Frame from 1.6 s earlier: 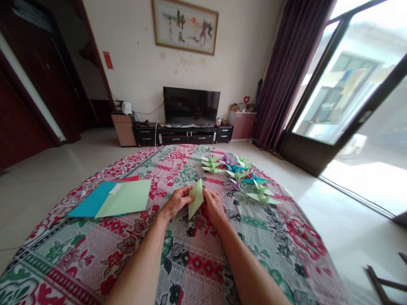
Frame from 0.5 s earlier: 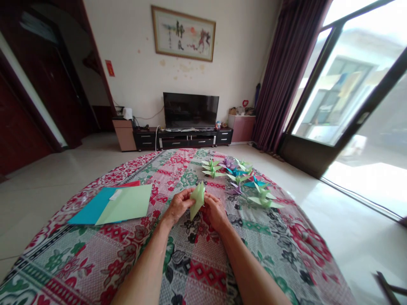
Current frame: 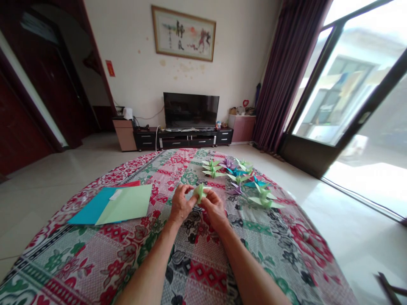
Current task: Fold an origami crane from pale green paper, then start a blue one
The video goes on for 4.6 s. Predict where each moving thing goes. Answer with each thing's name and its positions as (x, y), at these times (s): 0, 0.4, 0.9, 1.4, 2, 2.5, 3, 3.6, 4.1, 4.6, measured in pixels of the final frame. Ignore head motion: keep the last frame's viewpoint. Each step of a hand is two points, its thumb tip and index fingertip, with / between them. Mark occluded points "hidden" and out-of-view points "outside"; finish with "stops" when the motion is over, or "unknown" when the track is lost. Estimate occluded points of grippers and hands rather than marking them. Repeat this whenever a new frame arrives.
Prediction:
pale green folded origami paper: (200, 193) (199, 190) (197, 191) (194, 193) (198, 197) (200, 196) (200, 198) (200, 197) (197, 200) (194, 205)
left hand: (198, 195)/(195, 189) (199, 195)/(201, 191) (193, 188)/(196, 191) (192, 189)/(192, 195) (197, 193)/(198, 196) (198, 194)/(197, 201) (199, 197)/(199, 200) (195, 193)/(195, 199) (195, 193)/(196, 197) (192, 191)/(195, 194)
right hand: (202, 197)/(203, 192) (200, 196)/(205, 192) (200, 197)/(204, 187) (201, 197)/(204, 187) (201, 196)/(199, 193) (203, 194)/(202, 191) (201, 195)/(201, 192) (201, 196)/(199, 191) (197, 199)/(197, 192) (194, 204)/(192, 196)

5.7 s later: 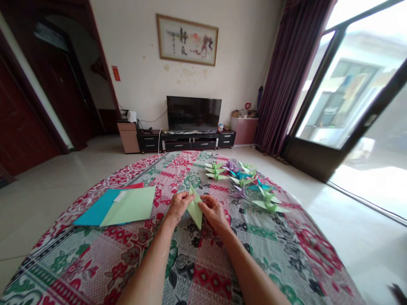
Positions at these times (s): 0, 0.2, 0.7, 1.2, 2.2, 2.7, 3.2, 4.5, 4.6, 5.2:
left hand: (196, 196)/(194, 199) (195, 196)/(194, 199) (201, 202)/(202, 198) (201, 202)/(201, 194) (197, 206)/(201, 207) (195, 208)/(200, 202) (202, 219)/(200, 207) (190, 207)/(195, 209) stops
right hand: (200, 202)/(200, 199) (200, 202)/(200, 198) (203, 199)/(205, 196) (204, 199)/(205, 196) (204, 205)/(202, 207) (200, 210)/(201, 207) (208, 208)/(201, 206) (203, 211)/(198, 210) stops

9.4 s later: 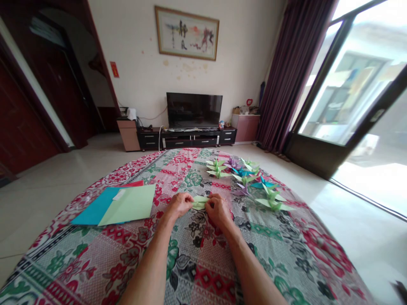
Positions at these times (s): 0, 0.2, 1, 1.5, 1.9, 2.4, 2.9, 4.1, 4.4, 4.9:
pale green folded origami paper: (200, 202) (200, 202) (198, 202) (199, 200) (198, 200) (199, 202) (199, 202) (196, 202) (198, 192) (196, 187)
left hand: (190, 205)/(193, 203) (190, 205)/(193, 203) (190, 205)/(196, 205) (195, 205)/(196, 208) (196, 203)/(194, 206) (193, 205)/(194, 204) (190, 205)/(193, 204) (187, 196)/(192, 192) (184, 187)/(183, 180) (194, 190)/(195, 191)
right hand: (208, 203)/(205, 206) (208, 203)/(205, 207) (207, 204)/(201, 206) (202, 204)/(201, 207) (203, 204)/(201, 206) (205, 204)/(204, 204) (207, 204)/(204, 203) (203, 199)/(202, 198) (207, 192)/(207, 187) (197, 194)/(199, 196)

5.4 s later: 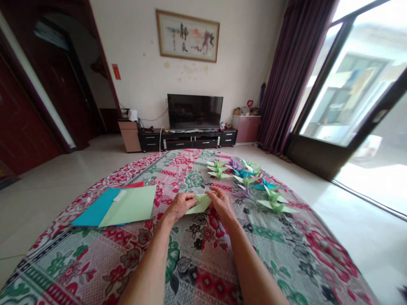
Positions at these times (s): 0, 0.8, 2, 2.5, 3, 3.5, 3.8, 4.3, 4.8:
left hand: (199, 201)/(202, 200) (196, 204)/(200, 206) (196, 209)/(198, 210) (195, 205)/(194, 211) (195, 205)/(194, 211) (195, 204)/(194, 210) (195, 204)/(193, 211) (193, 203)/(193, 210) (189, 206)/(191, 207)
right hand: (209, 191)/(209, 187) (212, 201)/(208, 199) (205, 208)/(201, 209) (205, 205)/(202, 208) (213, 203)/(205, 202) (212, 203)/(204, 201) (206, 204)/(203, 203) (204, 205)/(202, 206) (204, 206)/(202, 207)

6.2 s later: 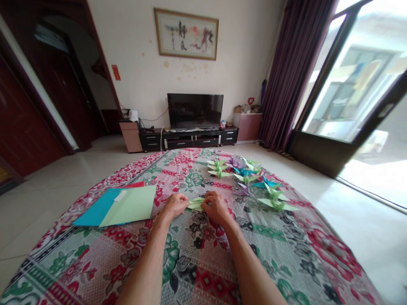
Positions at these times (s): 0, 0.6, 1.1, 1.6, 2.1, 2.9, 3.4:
left hand: (188, 204)/(188, 203) (189, 207)/(188, 205) (189, 207)/(190, 207) (190, 207)/(195, 206) (199, 206)/(197, 208) stops
right hand: (205, 203)/(202, 206) (205, 204)/(202, 206) (206, 203)/(203, 206) (205, 204)/(201, 203) (218, 199)/(211, 196) (217, 206)/(209, 206) (216, 205)/(209, 207)

